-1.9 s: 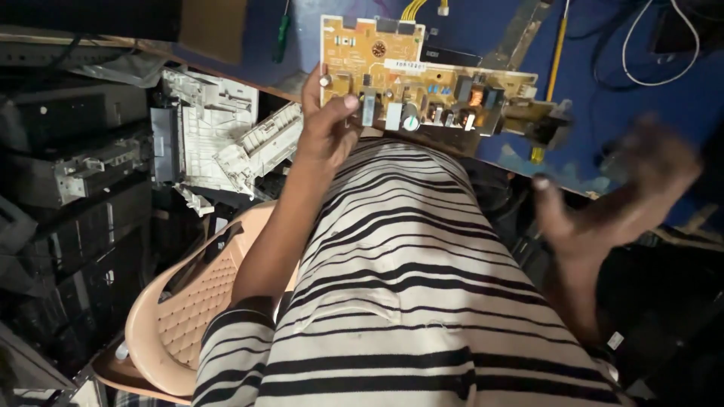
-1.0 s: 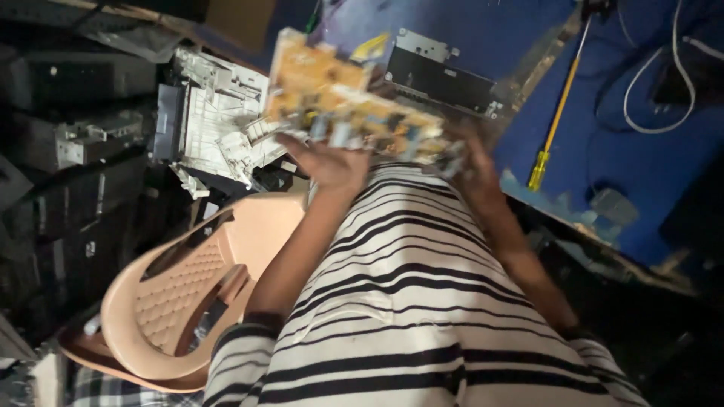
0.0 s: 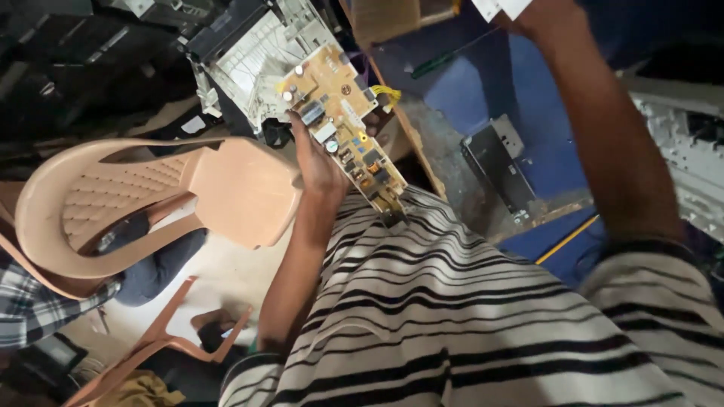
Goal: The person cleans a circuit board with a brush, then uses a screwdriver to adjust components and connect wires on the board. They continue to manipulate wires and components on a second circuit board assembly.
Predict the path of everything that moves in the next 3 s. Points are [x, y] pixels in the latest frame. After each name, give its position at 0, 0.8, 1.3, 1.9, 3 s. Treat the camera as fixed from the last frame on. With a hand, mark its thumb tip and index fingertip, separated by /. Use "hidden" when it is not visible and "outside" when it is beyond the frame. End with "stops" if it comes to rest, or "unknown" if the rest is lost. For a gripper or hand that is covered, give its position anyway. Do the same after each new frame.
yellow-brown circuit board: [345, 130] [402, 123] [446, 149] [441, 144] [489, 162]
wide paintbrush with yellow handle: hidden [517, 196] [577, 258] [556, 261] [638, 287]
left hand: [288, 115]/[346, 94] [389, 108]/[398, 123] [443, 158]/[456, 126] [437, 113]/[446, 144] [501, 136]/[499, 164]
right hand: [490, 18]/[509, 4] [527, 259]/[549, 257] [553, 308]/[575, 309] [554, 321]/[567, 324] [594, 327]/[610, 312]

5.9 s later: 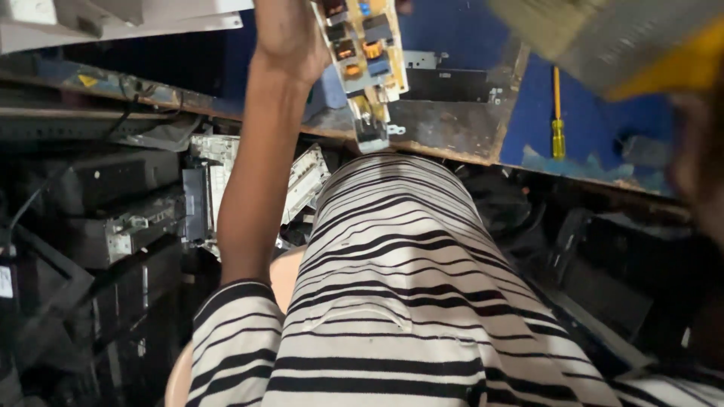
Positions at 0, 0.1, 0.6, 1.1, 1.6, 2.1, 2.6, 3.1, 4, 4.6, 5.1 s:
yellow-brown circuit board: [364, 45] [365, 42] [370, 57] [301, 183] [270, 161] [396, 75] [423, 71] [451, 74] [434, 92] [429, 95] [428, 95]
wide paintbrush with yellow handle: [622, 40] [612, 58] [596, 20] [337, 56] [255, 60] stops
left hand: outside outside outside/[392, 8] [265, 191]/[273, 206] [223, 158]/[269, 149] [365, 53]/[401, 69] [380, 63]/[419, 45] [390, 69]/[396, 56] [409, 120]/[392, 59] [402, 115]/[392, 60] [392, 114]/[391, 56]
right hand: [639, 103]/[666, 69] [629, 122]/[650, 90] [665, 85]/[679, 60] [351, 95]/[361, 73] [282, 109]/[279, 110] [405, 147]/[418, 116] [452, 124]/[488, 71] [509, 112]/[524, 60] [487, 113]/[484, 73] [477, 113]/[471, 75] [450, 101]/[457, 68]

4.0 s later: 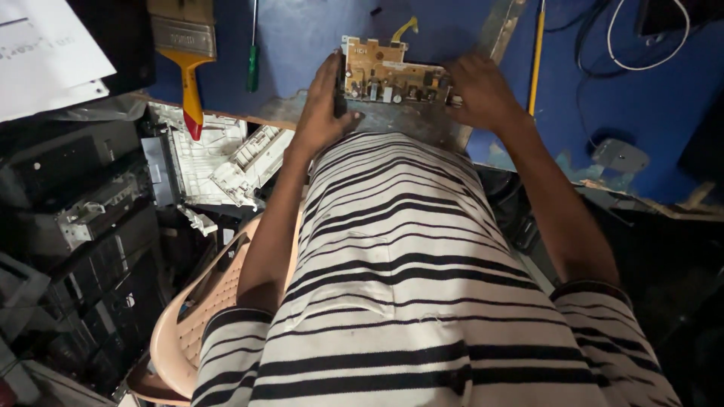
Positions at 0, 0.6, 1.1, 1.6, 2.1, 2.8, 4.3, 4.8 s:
yellow-brown circuit board: [394, 77] [389, 79] [387, 80] [383, 82] [387, 90] [389, 92] [404, 92] [404, 92]
long yellow screwdriver: [536, 68] [536, 68] [536, 68] [536, 68] [536, 68] [536, 68] [536, 68] [533, 94]
left hand: [359, 116]/[337, 50] [352, 110]/[338, 49] [342, 108]/[336, 44] [345, 108]/[340, 43] [347, 90]/[348, 61] [346, 90]/[350, 68] [387, 25]/[389, 5] unknown
right hand: [445, 110]/[444, 66] [435, 108]/[432, 64] [405, 96]/[413, 58] [379, 52]/[381, 40] [387, 60]/[385, 41] [389, 61]/[387, 48] [495, 66]/[514, 49] [533, 129]/[562, 116]

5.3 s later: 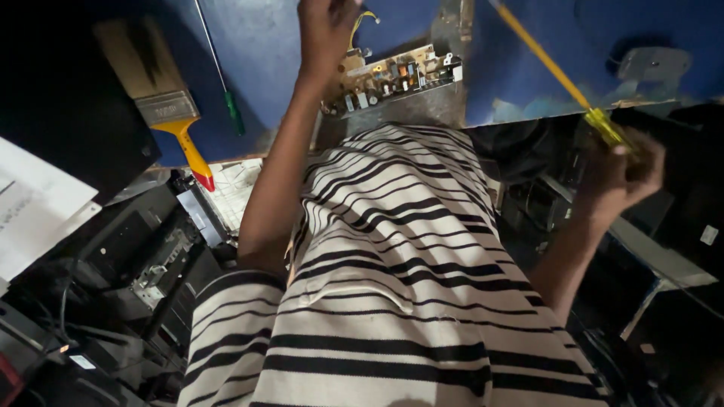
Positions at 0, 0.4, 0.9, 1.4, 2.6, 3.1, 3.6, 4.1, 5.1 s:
long yellow screwdriver: [557, 75] [477, 113] [460, 137] [458, 158] [458, 153] [471, 153] [467, 159] [459, 149] [386, 124]
left hand: outside [337, 51]/[337, 40] [322, 82]/[322, 74] [320, 98]/[324, 91] [329, 98]/[333, 84] [350, 99]/[353, 89] [374, 129]/[371, 96] stops
right hand: [623, 141]/[622, 132] [589, 171]/[577, 166] [554, 203]/[549, 187] [549, 230]/[556, 207] [540, 210]/[542, 214] [548, 216]/[556, 219] [522, 211]/[546, 217] [513, 195]/[535, 196] [405, 151]/[412, 138]

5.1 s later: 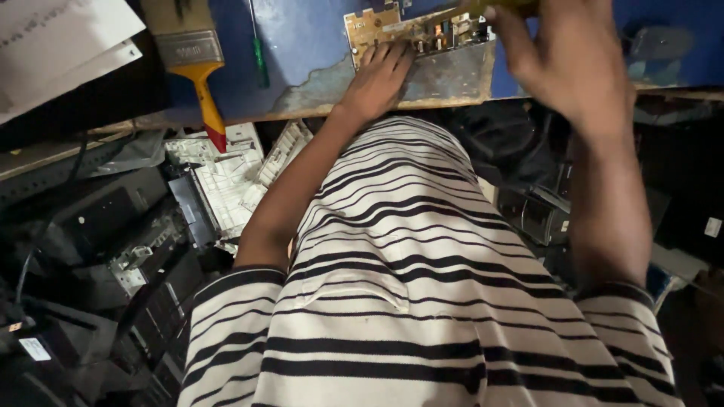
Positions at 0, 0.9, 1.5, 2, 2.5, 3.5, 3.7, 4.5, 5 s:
long yellow screwdriver: [469, 9] [532, 44] [604, 37] [547, 57] [541, 46] [509, 36] [512, 42] [535, 78] [523, 90]
left hand: [403, 85]/[415, 48] [406, 27]/[421, 14] [408, 8]/outside outside outside outside outside [382, 43]/[383, 31] [396, 89]/[406, 46]
right hand: [501, 19]/[512, 1] [570, 51]/[610, 36] [683, 83]/[715, 87] [665, 84]/[690, 90] [662, 73]/[687, 75] [612, 51]/[651, 44] [609, 58]/[637, 54] [625, 114]/[647, 122] [581, 118]/[617, 129]

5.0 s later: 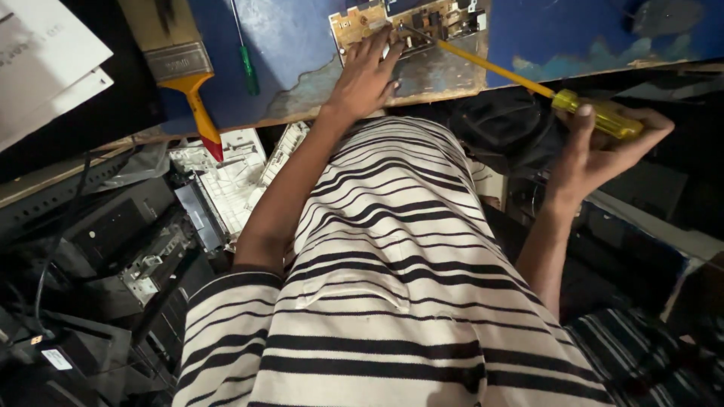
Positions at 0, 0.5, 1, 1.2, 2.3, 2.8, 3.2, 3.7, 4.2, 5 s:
long yellow screwdriver: [520, 80] [510, 76] [508, 72] [510, 65] [452, 7] outside outside outside outside outside
left hand: [392, 85]/[398, 40] [392, 86]/[400, 40] [393, 87]/[399, 40] [396, 87]/[399, 38] [440, 10]/outside outside outside outside outside outside
right hand: [584, 107]/[623, 116] [568, 103]/[608, 108] [562, 96]/[602, 100] [562, 85]/[605, 79] [469, 25]/outside [475, 3]/outside unknown

